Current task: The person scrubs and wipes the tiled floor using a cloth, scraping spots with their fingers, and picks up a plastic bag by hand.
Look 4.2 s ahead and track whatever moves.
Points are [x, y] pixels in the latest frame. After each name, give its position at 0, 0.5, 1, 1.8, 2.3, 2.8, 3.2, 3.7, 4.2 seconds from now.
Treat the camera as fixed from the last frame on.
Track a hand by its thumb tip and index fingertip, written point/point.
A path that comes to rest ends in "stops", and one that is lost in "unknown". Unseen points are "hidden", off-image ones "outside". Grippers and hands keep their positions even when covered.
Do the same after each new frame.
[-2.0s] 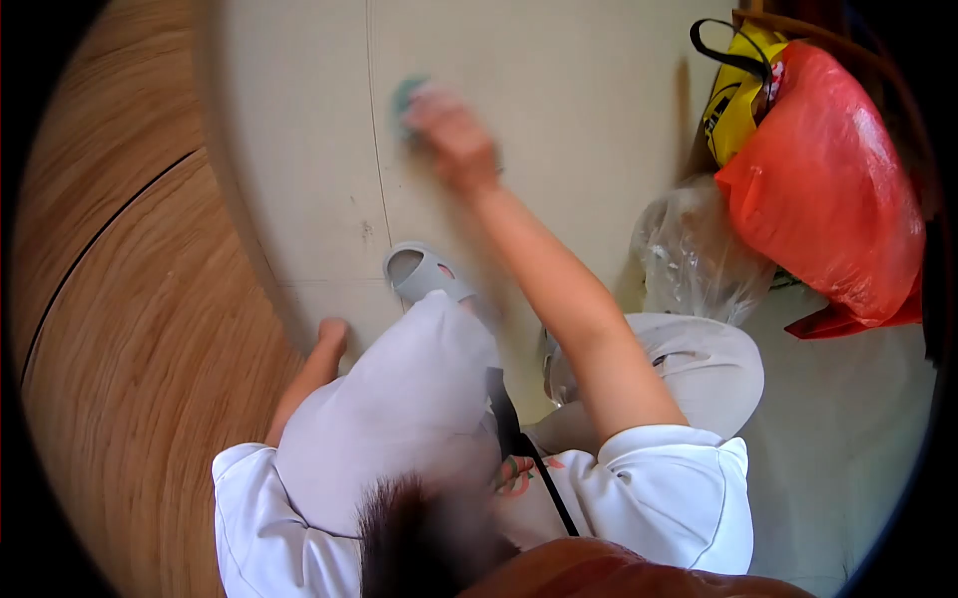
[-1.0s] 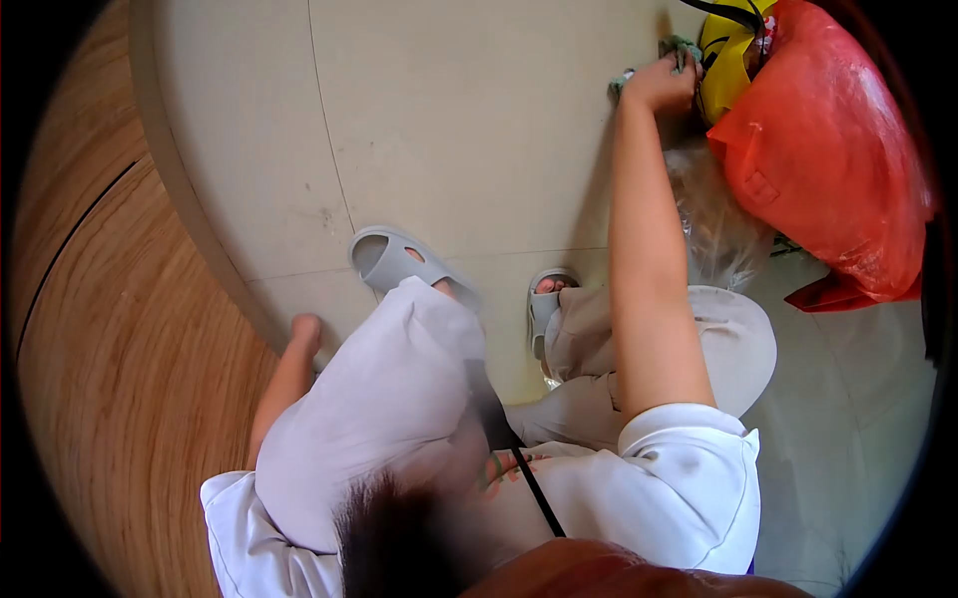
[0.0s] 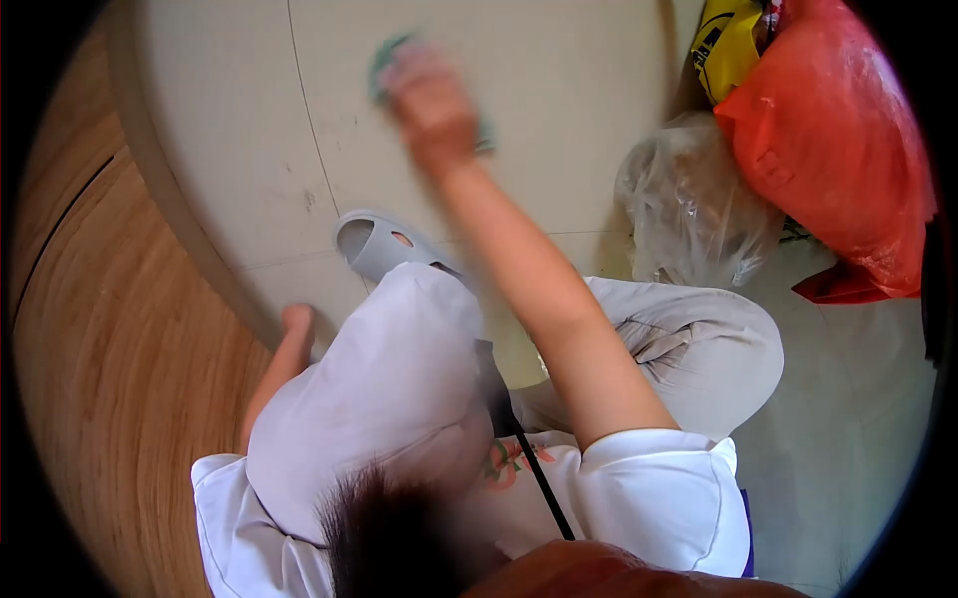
green cleaning cloth: [425, 93] [579, 78] [539, 42] outside outside [298, 276] [397, 103] [492, 125] [371, 251]
left hand: [302, 305]/[304, 312] [306, 306]/[305, 312] [301, 303]/[309, 309] [319, 270]/[308, 300] [314, 265]/[308, 293] [311, 262]/[309, 282] [315, 280]/[293, 298] [365, 315]/[331, 340] [379, 331]/[335, 337]
right hand: [417, 92]/[410, 74] [569, 77]/[583, 57] [265, 119]/[256, 117] outside outside [323, 260]/[296, 274] [407, 113]/[378, 100] [496, 130]/[468, 114] [402, 241]/[375, 253]

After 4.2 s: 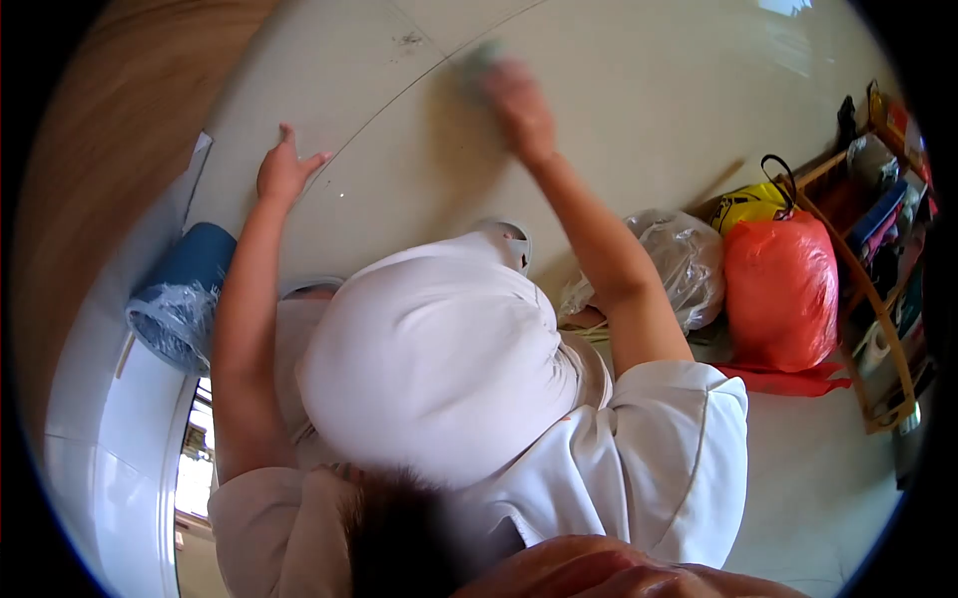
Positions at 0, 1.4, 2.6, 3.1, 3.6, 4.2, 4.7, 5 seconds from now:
green cleaning cloth: [484, 75] outside [376, 5] [273, 106] [230, 132] [245, 128] [354, 27] [302, 165]
left hand: [329, 156]/[274, 123] [348, 169]/[279, 137] [350, 169]/[279, 139] [349, 166]/[307, 140] [315, 198]/[279, 192] [314, 204]/[266, 219] [344, 201]/[269, 215] [344, 205]/[267, 215]
right hand: [512, 98]/[492, 78] outside outside [274, 123]/[261, 130] [231, 128]/[227, 124] [247, 141]/[232, 145] [335, 1]/outside [300, 180]/[276, 191]

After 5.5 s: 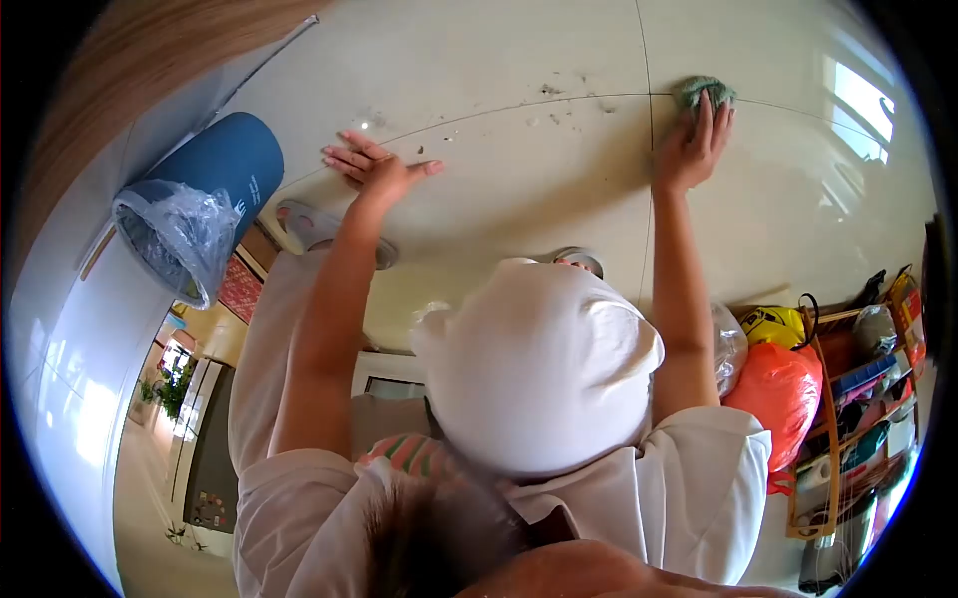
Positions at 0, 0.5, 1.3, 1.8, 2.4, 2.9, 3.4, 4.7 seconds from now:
green cleaning cloth: [698, 108] [552, 53] [689, 190] [550, 187] [694, 227] [637, 73] [706, 230] [792, 187]
left hand: [439, 161]/[340, 137] [438, 160]/[339, 131] [437, 164]/[343, 131] [438, 162]/[365, 117] [442, 166]/[341, 130] stops
right hand: [689, 113]/[700, 90] [562, 87]/[540, 62] [678, 197]/[699, 180] [549, 188]/[576, 159] [719, 227]/[733, 224] [630, 84]/[629, 60] [709, 232]/[730, 226] [795, 192]/[811, 192]

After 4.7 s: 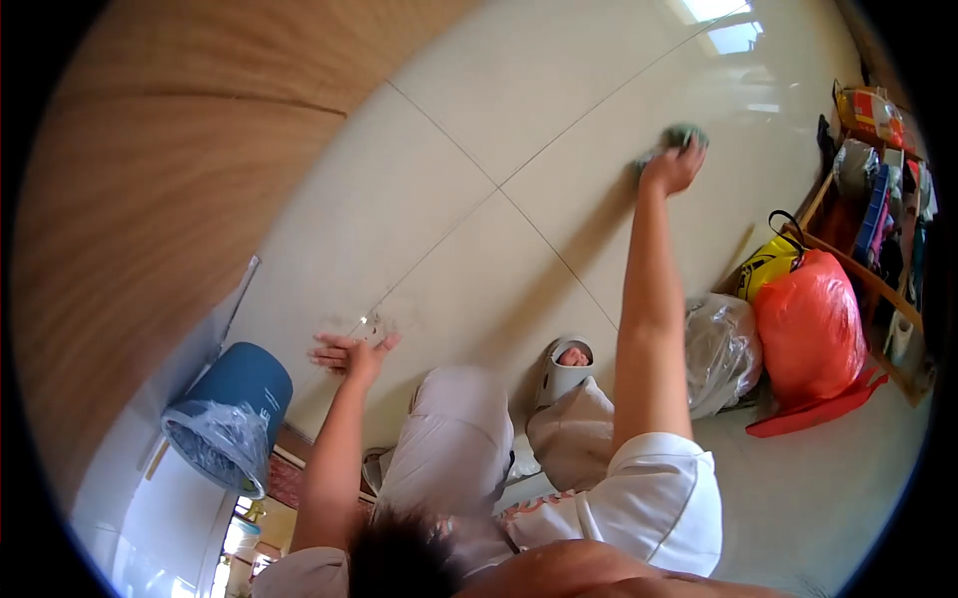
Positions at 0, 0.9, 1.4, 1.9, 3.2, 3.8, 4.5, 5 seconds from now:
green cleaning cloth: [674, 147] [435, 196] [509, 152] [678, 228] [581, 482] outside outside outside
left hand: [395, 338]/[314, 337] [389, 342]/[314, 340] [388, 340]/[313, 340] [391, 339]/[314, 338] [401, 327]/[319, 320] [411, 324]/[339, 313] [400, 329]/[344, 316] [388, 327]/[346, 321]
right hand: [679, 148]/[691, 134] [438, 221]/[415, 203] [497, 170]/[492, 145] [668, 216]/[675, 200] [595, 448]/[608, 429] outside outside outside

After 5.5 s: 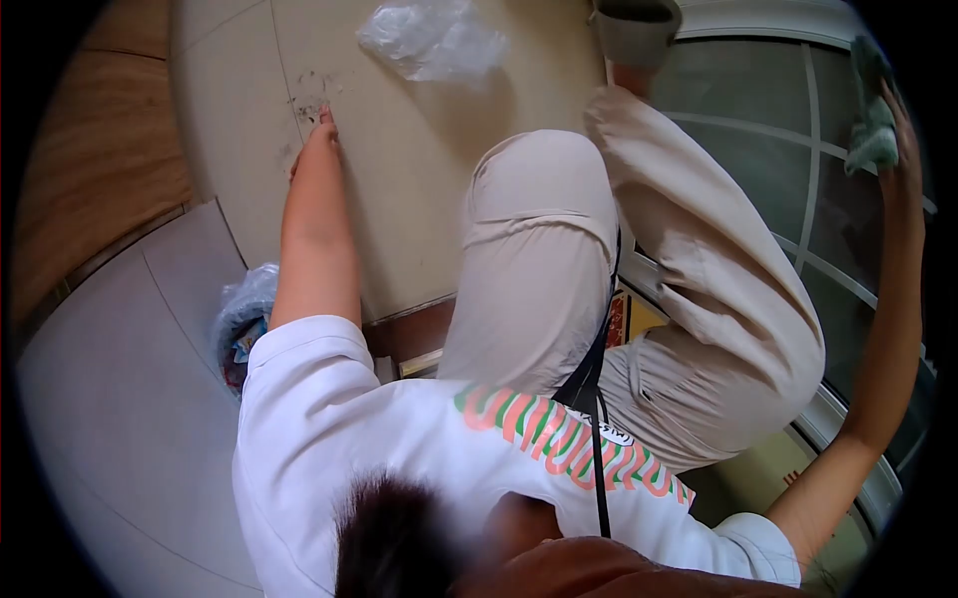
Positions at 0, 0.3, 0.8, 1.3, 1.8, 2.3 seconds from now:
green cleaning cloth: [871, 111] [822, 52] [748, 68] [686, 56] [659, 31] [660, 29]
empty clear plastic bag: [433, 40] [433, 40] [433, 40] [433, 40] [433, 40] outside
left hand: [319, 127]/[308, 158] [314, 135]/[308, 161] [311, 164]/[298, 167] [323, 156]/[310, 144] outside outside

